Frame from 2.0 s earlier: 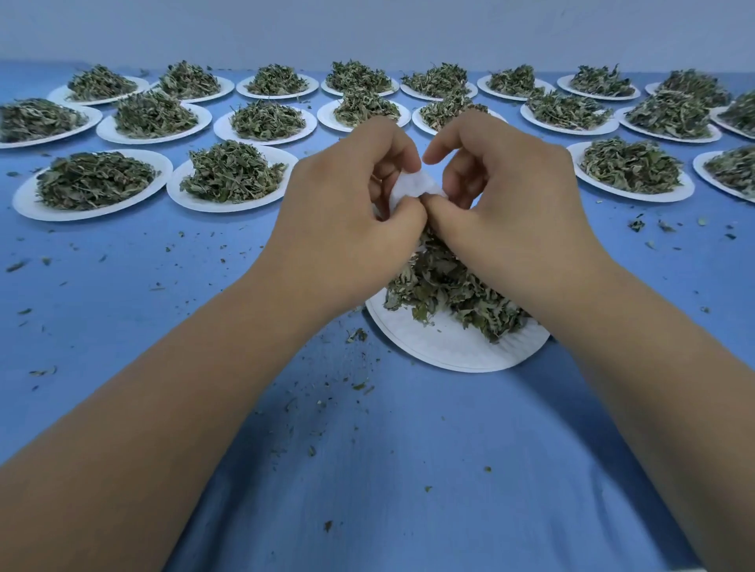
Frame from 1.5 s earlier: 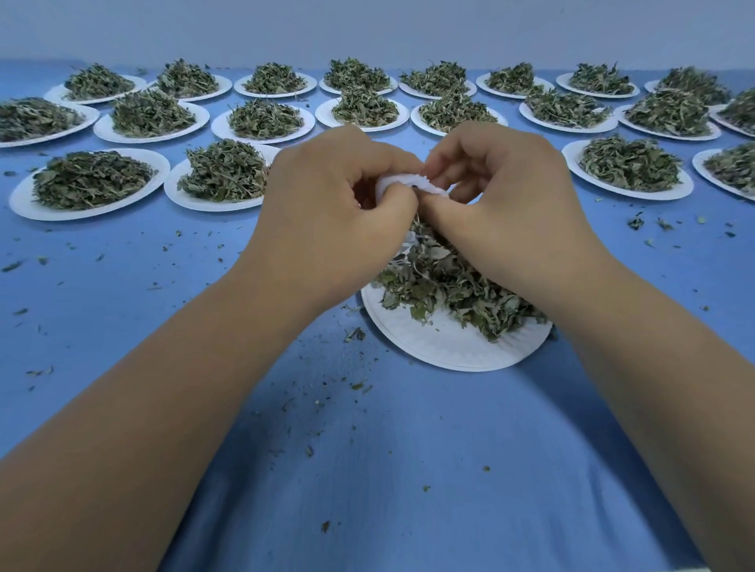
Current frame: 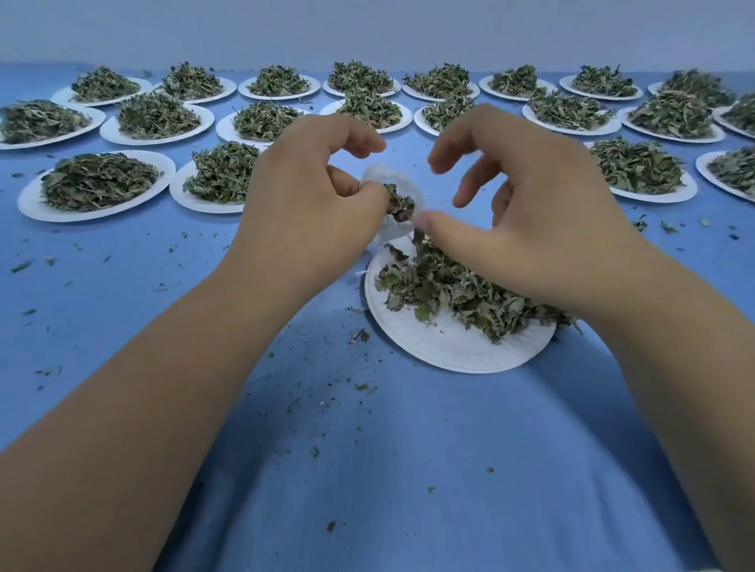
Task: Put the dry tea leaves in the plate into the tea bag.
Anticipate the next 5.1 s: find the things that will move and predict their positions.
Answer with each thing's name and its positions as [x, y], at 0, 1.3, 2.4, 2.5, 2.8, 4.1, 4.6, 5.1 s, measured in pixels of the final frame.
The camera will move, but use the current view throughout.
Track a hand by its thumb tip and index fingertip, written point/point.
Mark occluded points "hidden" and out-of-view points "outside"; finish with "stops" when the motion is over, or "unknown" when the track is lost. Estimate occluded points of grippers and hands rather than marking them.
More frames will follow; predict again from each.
white drawstring tea bag: [393, 200] [381, 227] [385, 202] [394, 208] [396, 210] [376, 197] [399, 212] [401, 214]
left hand: [368, 181]/[390, 140] [364, 182]/[389, 146] [384, 234]/[391, 203] [381, 243]/[390, 222] [403, 239]/[408, 201] [371, 219]/[354, 219] [383, 231]/[383, 222] [382, 231]/[383, 220]
right hand: [419, 215]/[428, 167] [383, 264]/[378, 241] [377, 233]/[382, 243] [373, 245]/[388, 245] [373, 258]/[365, 217] [451, 232]/[443, 218] [555, 352]/[533, 252] [464, 318]/[451, 239]

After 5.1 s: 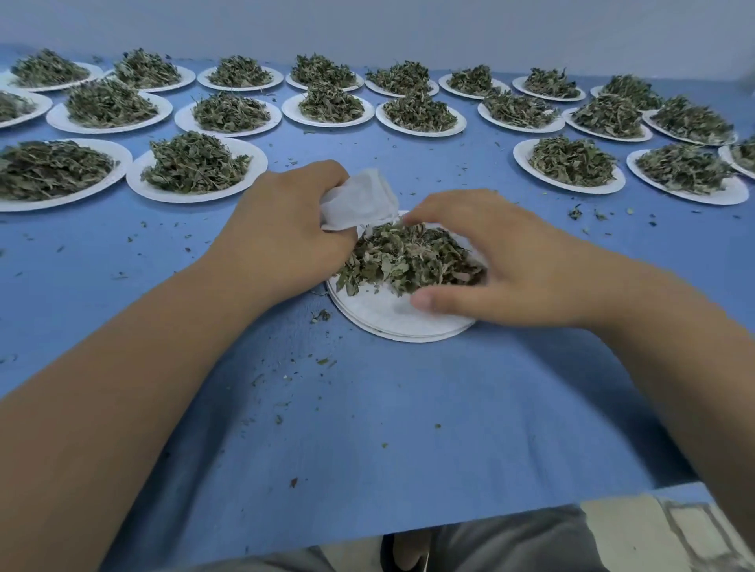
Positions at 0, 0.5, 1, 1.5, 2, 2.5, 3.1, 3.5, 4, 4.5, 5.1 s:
white drawstring tea bag: [359, 202] [324, 197] [340, 201] [344, 202] [358, 200] [365, 197] [347, 198] [357, 208] [361, 215] [364, 215] [361, 201]
bunch of dry tea leaves: [410, 257] [403, 227] [401, 173] [410, 218] [399, 200] [410, 272] [411, 252] [404, 214] [399, 209] [390, 216] [399, 211]
left hand: [342, 218]/[342, 208] [295, 215]/[325, 168] [328, 218]/[346, 180] [351, 223]/[330, 206] [343, 221]/[333, 201] [353, 213]/[355, 200] [335, 208]/[340, 189] [341, 217]/[341, 208] [353, 224]/[360, 196] [360, 236]/[396, 129] [356, 205]/[371, 156]
right hand: [415, 295]/[405, 225] [386, 236]/[381, 219] [374, 196]/[387, 172] [395, 201]/[371, 244] [378, 205]/[373, 196] [377, 195]/[381, 195] [401, 282]/[386, 242] [399, 218]/[387, 203] [382, 216]/[376, 208] [374, 214]/[395, 181] [387, 199]/[387, 176]

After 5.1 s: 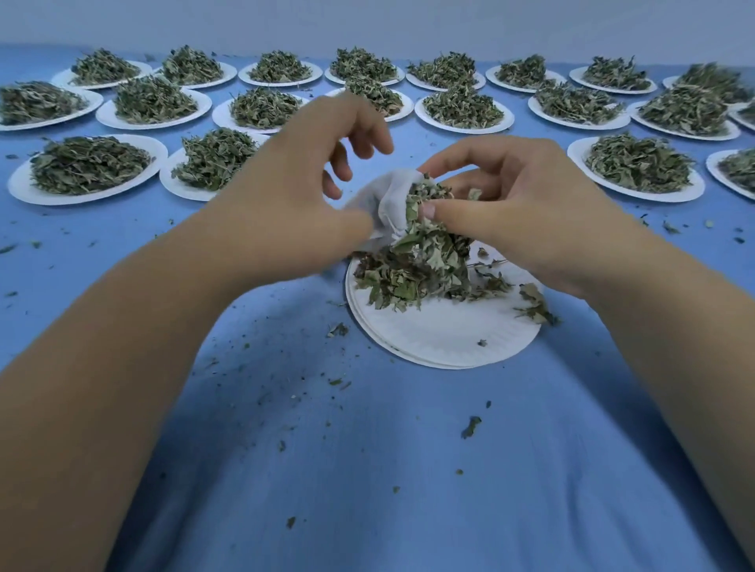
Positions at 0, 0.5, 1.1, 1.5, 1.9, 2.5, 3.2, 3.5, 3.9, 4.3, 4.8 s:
white drawstring tea bag: [387, 206] [409, 195] [417, 188] [407, 186] [432, 196] [388, 182] [396, 193] [393, 200] [417, 211] [404, 194] [389, 193]
bunch of dry tea leaves: [431, 218] [430, 219] [429, 228] [427, 212] [453, 196] [410, 186] [417, 278] stops
left hand: [380, 211]/[401, 156] [409, 183]/[408, 187] [398, 197]/[397, 206] [399, 206]/[402, 190] [424, 210]/[425, 206] [381, 158]/[375, 168] [395, 166]/[408, 177] [387, 169]/[399, 182] [407, 189]/[419, 199] [389, 185]/[393, 175] [368, 178]/[379, 155]
right hand: [417, 205]/[419, 178] [422, 198]/[427, 189] [418, 195]/[433, 193] [417, 224]/[419, 185] [433, 201]/[442, 198] [439, 182]/[431, 164] [420, 198]/[421, 213] [408, 190]/[407, 189] [420, 180]/[442, 163] [405, 188]/[411, 164] [400, 192]/[410, 167]

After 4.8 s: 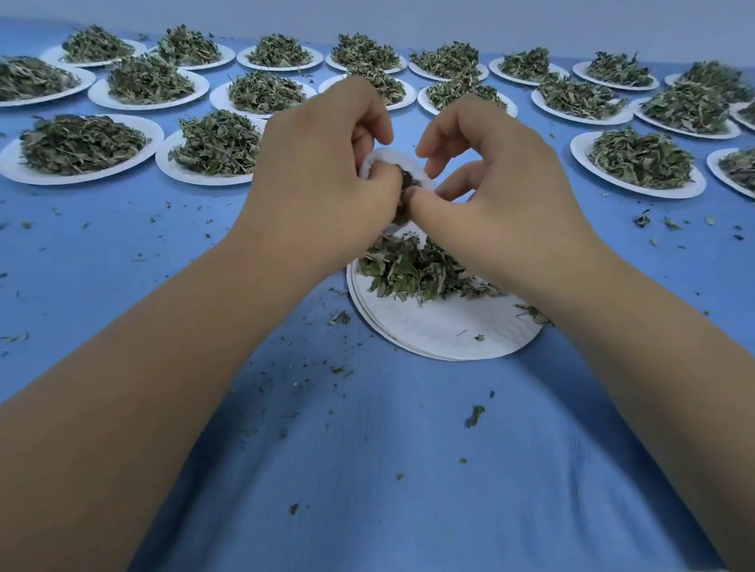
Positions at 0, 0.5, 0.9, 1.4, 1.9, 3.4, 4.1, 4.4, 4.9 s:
white drawstring tea bag: [396, 179] [373, 164] [372, 151] [351, 150] [328, 119] [229, 67] [313, 115] [319, 122] [339, 141]
left hand: [375, 164]/[386, 140] [354, 154]/[369, 127] [367, 140]/[377, 114] [337, 151]/[345, 123] [310, 116]/[329, 85] [256, 104]/[254, 72] [309, 145]/[303, 125] [342, 146]/[321, 127] [349, 162]/[344, 155]
right hand: [408, 178]/[418, 153] [374, 162]/[388, 137] [371, 157]/[387, 159] [369, 144]/[362, 142] [344, 109]/[342, 103] [307, 182]/[322, 179] [339, 112]/[326, 81] [358, 127]/[324, 104] [342, 188]/[342, 220]

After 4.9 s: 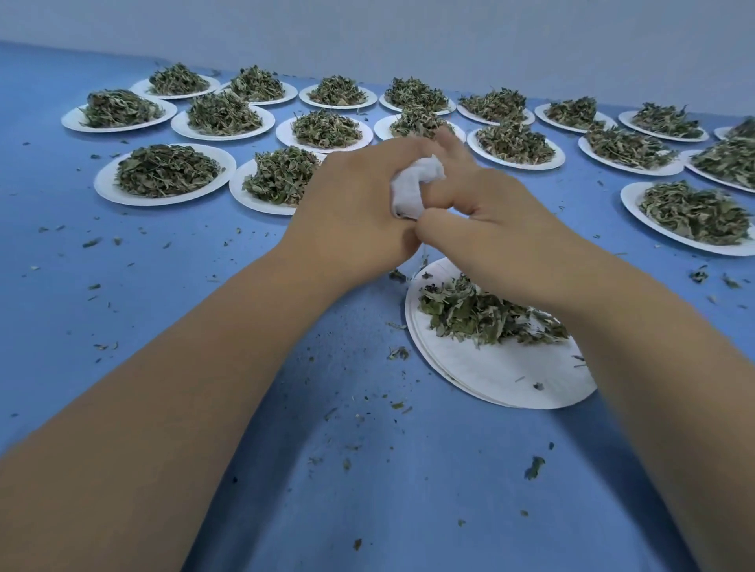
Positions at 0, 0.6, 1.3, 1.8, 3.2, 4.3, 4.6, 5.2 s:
white drawstring tea bag: [413, 189] [399, 176] [334, 141] [367, 166] [386, 172] [458, 223] [463, 231] [428, 203]
bunch of dry tea leaves: [486, 314] [486, 314] [486, 314] [486, 314] [486, 314] [486, 314] [472, 306] [468, 302]
left hand: [415, 205]/[416, 201] [403, 193]/[388, 193] [321, 169]/[323, 163] [366, 194]/[349, 163] [373, 215]/[371, 177] [434, 252]/[437, 224] [440, 262]/[451, 233] [407, 233]/[411, 198]
right hand: [415, 233]/[411, 262] [425, 200]/[398, 225] [390, 279]/[387, 268] [418, 147]/[412, 149] [404, 126]/[393, 138] [508, 353]/[501, 262] [442, 324]/[437, 257] [444, 320]/[444, 274]

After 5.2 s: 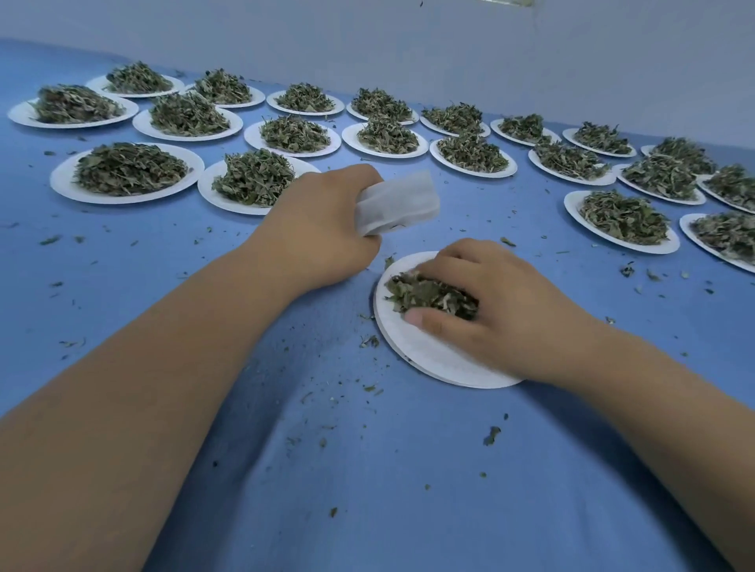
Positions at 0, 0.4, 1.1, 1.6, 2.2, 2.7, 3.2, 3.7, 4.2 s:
white drawstring tea bag: [395, 204] [392, 217] [401, 231] [400, 234] [415, 240] [415, 248] [416, 242] [427, 243] [429, 251]
bunch of dry tea leaves: [433, 295] [480, 224] [471, 236] [475, 246] [474, 231] [445, 239] [447, 244] [457, 238] [445, 248]
left hand: [377, 231]/[379, 199] [368, 238]/[381, 211] [367, 246]/[398, 217] [387, 247]/[396, 219] [422, 255]/[416, 230] [422, 254]/[384, 255] [402, 237]/[392, 249] [417, 252]/[424, 252] [407, 259]/[435, 235]
right hand: [412, 310]/[410, 269] [458, 230]/[466, 244] [441, 251]/[456, 236] [444, 246]/[431, 235] [440, 231]/[464, 232] [456, 246]/[442, 223] [449, 254]/[447, 234] [459, 242]/[455, 234] [448, 244]/[444, 232]

